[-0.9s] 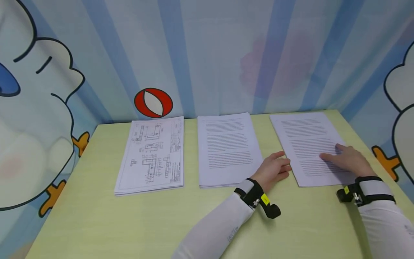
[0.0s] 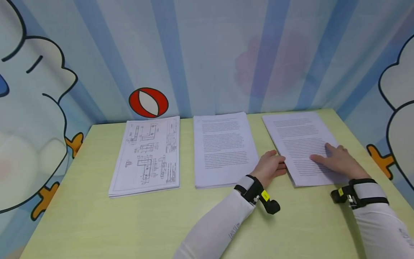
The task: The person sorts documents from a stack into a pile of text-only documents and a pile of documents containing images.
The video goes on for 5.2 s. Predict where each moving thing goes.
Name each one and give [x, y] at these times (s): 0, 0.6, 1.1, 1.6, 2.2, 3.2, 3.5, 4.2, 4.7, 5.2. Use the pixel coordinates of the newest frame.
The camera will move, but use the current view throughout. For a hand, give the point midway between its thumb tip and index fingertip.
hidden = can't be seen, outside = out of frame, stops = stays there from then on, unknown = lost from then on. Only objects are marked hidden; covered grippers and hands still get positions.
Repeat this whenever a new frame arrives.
text-only document: [303, 147] [291, 146] [289, 138] [272, 121] [233, 118] [224, 147] stops
technical drawing sheet: hidden [322, 143] [322, 143] [322, 143] [322, 143] [322, 143] [322, 143] [322, 143] [322, 143] [300, 148]
left hand: [276, 152] [277, 151] [267, 147] [243, 136] [209, 140] [197, 154] [197, 154] [219, 141] [274, 161] [289, 175]
right hand: [312, 148] [301, 149] [300, 143] [287, 132] [253, 132] [249, 142] [247, 145] [271, 135] [303, 141] [309, 143]

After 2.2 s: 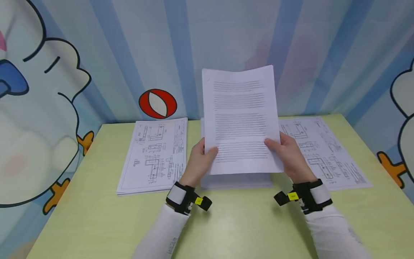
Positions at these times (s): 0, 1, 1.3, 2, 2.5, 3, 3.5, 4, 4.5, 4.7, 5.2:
text-only document: [241, 121] [231, 149] stops
technical drawing sheet: [319, 151] [319, 151] [319, 151] [319, 151] [319, 151] [310, 151] [313, 150] [313, 150] [308, 140] [298, 137] [253, 130]
left hand: [217, 141] [204, 156] [204, 156] [226, 143] [281, 164] [296, 180] [296, 180] [291, 163] [275, 149] [272, 146] [239, 144]
right hand: [260, 135] [256, 145] [254, 148] [278, 138] [311, 145] [317, 147] [313, 148] [323, 151] [314, 140] [302, 138] [285, 128]

